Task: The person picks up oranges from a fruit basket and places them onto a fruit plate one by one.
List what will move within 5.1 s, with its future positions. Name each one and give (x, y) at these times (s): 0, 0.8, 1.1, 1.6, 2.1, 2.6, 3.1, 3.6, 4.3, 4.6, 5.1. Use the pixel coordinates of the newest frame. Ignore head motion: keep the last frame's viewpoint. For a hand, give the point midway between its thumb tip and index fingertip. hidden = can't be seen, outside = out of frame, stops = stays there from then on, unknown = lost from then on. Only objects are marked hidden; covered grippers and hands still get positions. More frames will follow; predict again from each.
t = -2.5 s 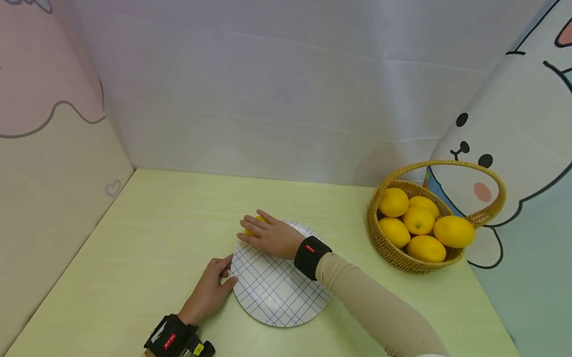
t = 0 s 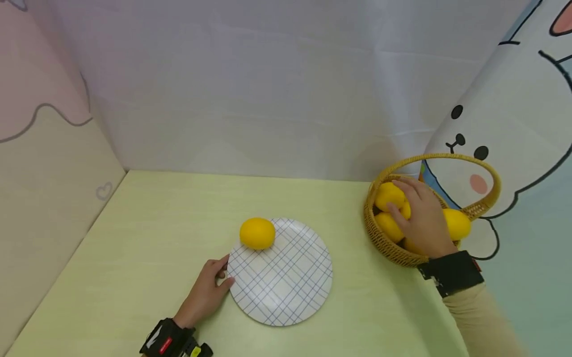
yellow-orange citrus fruit: (453, 224) (453, 224) (447, 222) (447, 220) (445, 215) (436, 207) (412, 211) (357, 226) (303, 250) (286, 255) (265, 264)
right hand: (390, 194) (431, 213) (434, 220) (436, 222) (437, 213) (433, 201) (404, 206) (352, 222) (297, 248) (281, 253) (258, 264)

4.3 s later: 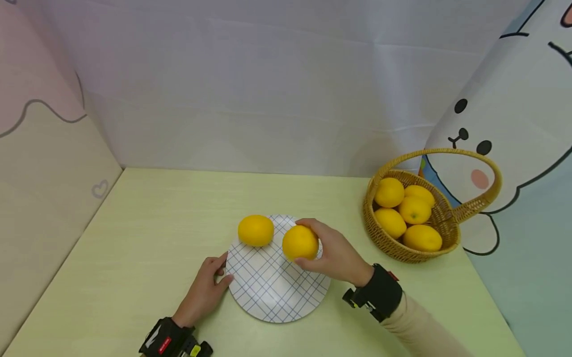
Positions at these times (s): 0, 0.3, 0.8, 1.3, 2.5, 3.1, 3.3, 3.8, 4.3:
yellow-orange citrus fruit: (300, 244) (283, 249) (262, 257) (247, 261) (243, 252) stops
right hand: (294, 243) (278, 247) (254, 257) (241, 260) (239, 251) (265, 231) (289, 221) (343, 205) (387, 187)

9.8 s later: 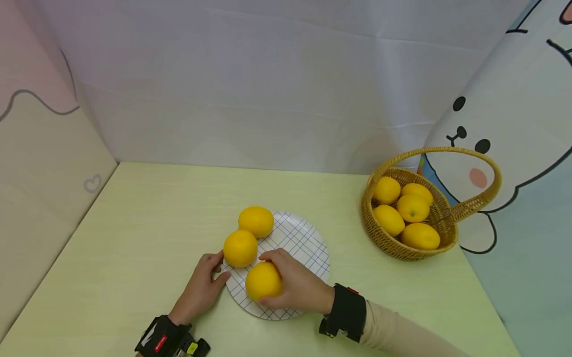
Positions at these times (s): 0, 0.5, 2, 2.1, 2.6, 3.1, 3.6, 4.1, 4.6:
yellow-orange citrus fruit: (264, 283) (254, 286) (250, 282) stops
right hand: (257, 281) (249, 285) (297, 219) (318, 203) (387, 176) (416, 170) (405, 184) (405, 194) (405, 194)

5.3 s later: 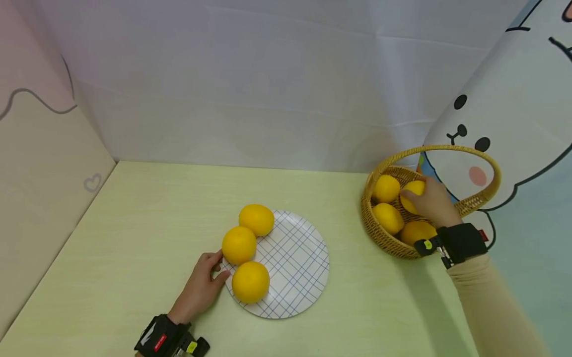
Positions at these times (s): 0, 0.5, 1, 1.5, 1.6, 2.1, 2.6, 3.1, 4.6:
yellow-orange citrus fruit: (415, 196) (394, 194) (361, 196) (320, 199) (312, 200) (292, 210) stops
right hand: (409, 182) (386, 185) (354, 188) (311, 195) (304, 197) (282, 209) (276, 212) (274, 213) (306, 195)

